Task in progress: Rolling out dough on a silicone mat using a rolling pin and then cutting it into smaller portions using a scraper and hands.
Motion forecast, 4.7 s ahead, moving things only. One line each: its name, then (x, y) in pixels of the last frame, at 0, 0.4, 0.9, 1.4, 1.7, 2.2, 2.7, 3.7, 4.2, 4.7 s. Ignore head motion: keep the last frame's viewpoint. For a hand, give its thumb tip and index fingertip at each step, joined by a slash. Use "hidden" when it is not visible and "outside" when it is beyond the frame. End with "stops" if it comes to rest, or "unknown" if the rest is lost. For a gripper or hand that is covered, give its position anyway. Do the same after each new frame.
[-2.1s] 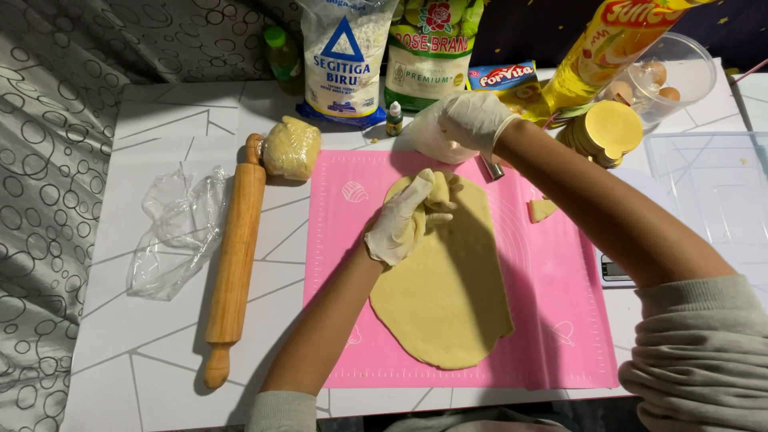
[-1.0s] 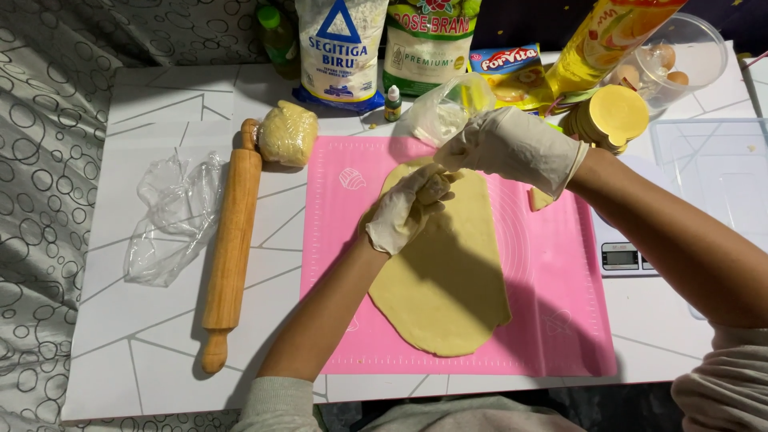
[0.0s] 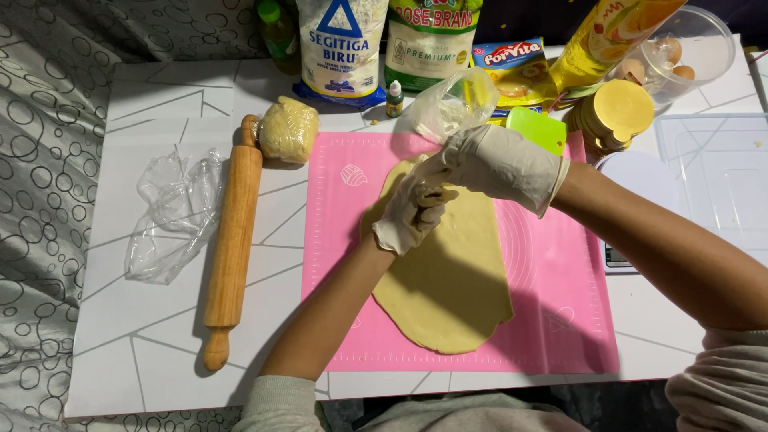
small pale yellow dough lump: (426, 202) (426, 201) (434, 191) (438, 185) (445, 180) (443, 182) (425, 191) (419, 197) (424, 191) (422, 199)
left hand: (429, 150)/(438, 186) (435, 165)/(442, 177) (418, 175)/(430, 170) (400, 172)/(420, 167) (442, 169)/(445, 167) (450, 179)/(444, 176) (448, 180)/(440, 170) (427, 157)/(462, 166) (444, 177)/(438, 160) (433, 148)/(456, 174)
right hand: (466, 158)/(450, 141) (462, 158)/(448, 143) (442, 180)/(427, 169) (460, 170)/(458, 168) (455, 172)/(446, 163) (456, 170)/(451, 163) (445, 157)/(453, 156) (460, 104)/(465, 110) (440, 108)/(451, 101) (457, 164)/(454, 166)

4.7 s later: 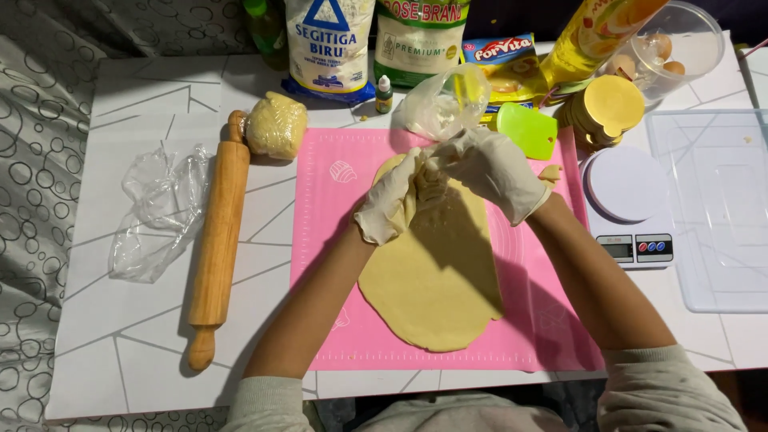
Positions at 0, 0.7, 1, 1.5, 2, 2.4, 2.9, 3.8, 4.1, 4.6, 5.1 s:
small pale yellow dough lump: (414, 194) (417, 196) (426, 184) (434, 174) (438, 171) (441, 173) (439, 172) (439, 119) (449, 138) (445, 136) (450, 119)
left hand: (424, 142)/(448, 168) (431, 152)/(436, 156) (434, 170)/(433, 165) (423, 166)/(425, 167) (442, 173)/(440, 163) (417, 157)/(426, 163) (431, 158)/(434, 162) (423, 104)/(428, 113) (443, 149)/(431, 148) (453, 135)/(448, 134) (452, 107)/(458, 115)
right hand: (450, 160)/(447, 162) (429, 172)/(440, 169) (429, 173)/(436, 167) (435, 173)/(442, 153) (441, 163)/(442, 165) (440, 170)/(445, 168) (429, 182)/(437, 138) (453, 105)/(429, 110) (464, 144)/(432, 131) (441, 138)/(454, 149) (415, 159)/(432, 86)

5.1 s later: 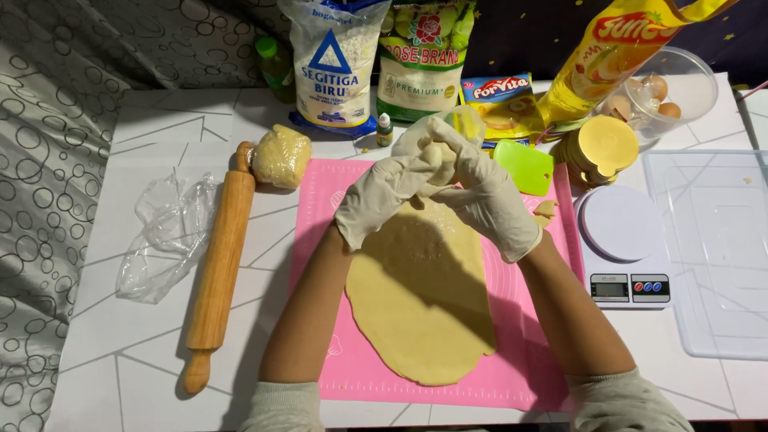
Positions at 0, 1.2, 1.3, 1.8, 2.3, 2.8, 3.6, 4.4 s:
small pale yellow dough lump: (438, 162) (473, 182) (464, 177) (473, 179) (472, 172) (470, 179) (463, 186) (458, 177)
left hand: (438, 153)/(446, 158) (417, 128)/(427, 145) (415, 127)/(419, 140) (390, 129)/(411, 129) (384, 124)/(413, 142) (402, 138)/(414, 159) (394, 130)/(413, 149) (391, 136)/(409, 149)
right hand: (405, 198)/(423, 130) (466, 131)/(469, 177) (452, 147)/(448, 160) (477, 125)/(471, 171) (473, 118)/(447, 156) (461, 131)/(457, 166) (454, 141)/(436, 161) (444, 140)/(435, 151)

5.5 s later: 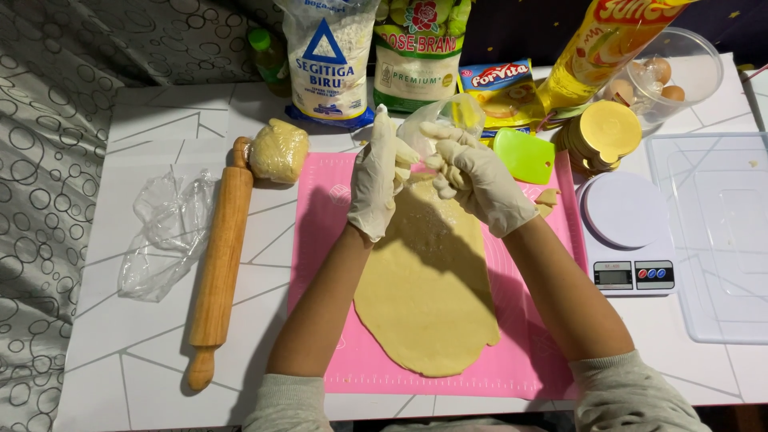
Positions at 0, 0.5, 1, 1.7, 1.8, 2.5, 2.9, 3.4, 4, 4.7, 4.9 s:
right hand: (431, 144)/(423, 129) (454, 132)/(452, 148) (437, 139)/(421, 139) (446, 128)/(430, 143) (455, 123)/(451, 158) (447, 125)/(423, 134) (443, 125)/(433, 141) (455, 123)/(427, 139) (466, 120)/(453, 165) stops

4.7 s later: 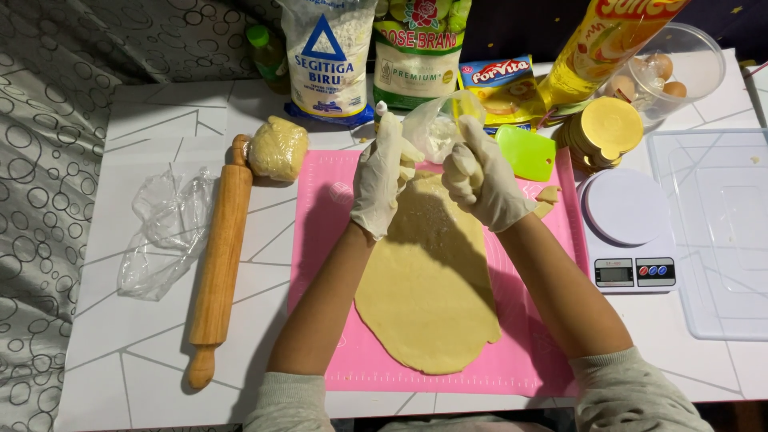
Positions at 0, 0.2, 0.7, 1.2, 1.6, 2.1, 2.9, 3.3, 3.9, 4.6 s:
small pale yellow dough lump: (469, 170) (470, 171) (454, 168) (456, 175) (469, 166) (461, 170) (469, 174) (454, 155) (412, 157) (396, 164)
left hand: (388, 116)/(412, 146) (386, 114)/(407, 142) (382, 104)/(413, 145) (385, 105)/(409, 146) (386, 112)/(415, 156) (388, 114)/(413, 150) (386, 114)/(414, 150) (384, 112)/(415, 155) (397, 114)/(424, 137) (376, 128)/(407, 145)
right hand: (465, 115)/(465, 165) (467, 116)/(460, 163) (455, 137)/(447, 142) (434, 135)/(415, 130) (467, 113)/(467, 171) (439, 128)/(425, 129) (452, 132)/(442, 134) (440, 140)/(434, 130) (444, 150)/(442, 119) (483, 124)/(468, 91)

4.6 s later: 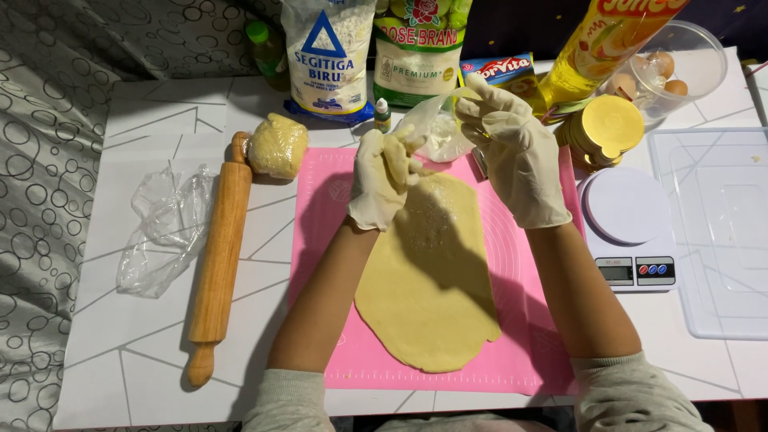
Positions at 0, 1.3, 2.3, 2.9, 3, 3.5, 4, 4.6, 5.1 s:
small pale yellow dough lump: (397, 162) (399, 168) (396, 173) (416, 186) (487, 147) (479, 158) (468, 156) (481, 163) (469, 160)
left hand: (377, 126)/(408, 143) (388, 122)/(421, 162) (393, 122)/(409, 144) (432, 137)/(439, 140) (432, 145)/(441, 150) (411, 146)/(410, 131) (412, 141)/(413, 127) (419, 146)/(430, 137) (423, 135)/(404, 124)
right hand: (485, 121)/(470, 89) (482, 128)/(469, 107) (473, 128)/(457, 129) (458, 122)/(448, 108) (492, 101)/(461, 111) (479, 108)/(471, 140) (455, 116)/(453, 129) (488, 109)/(471, 157) (449, 137)/(440, 116)

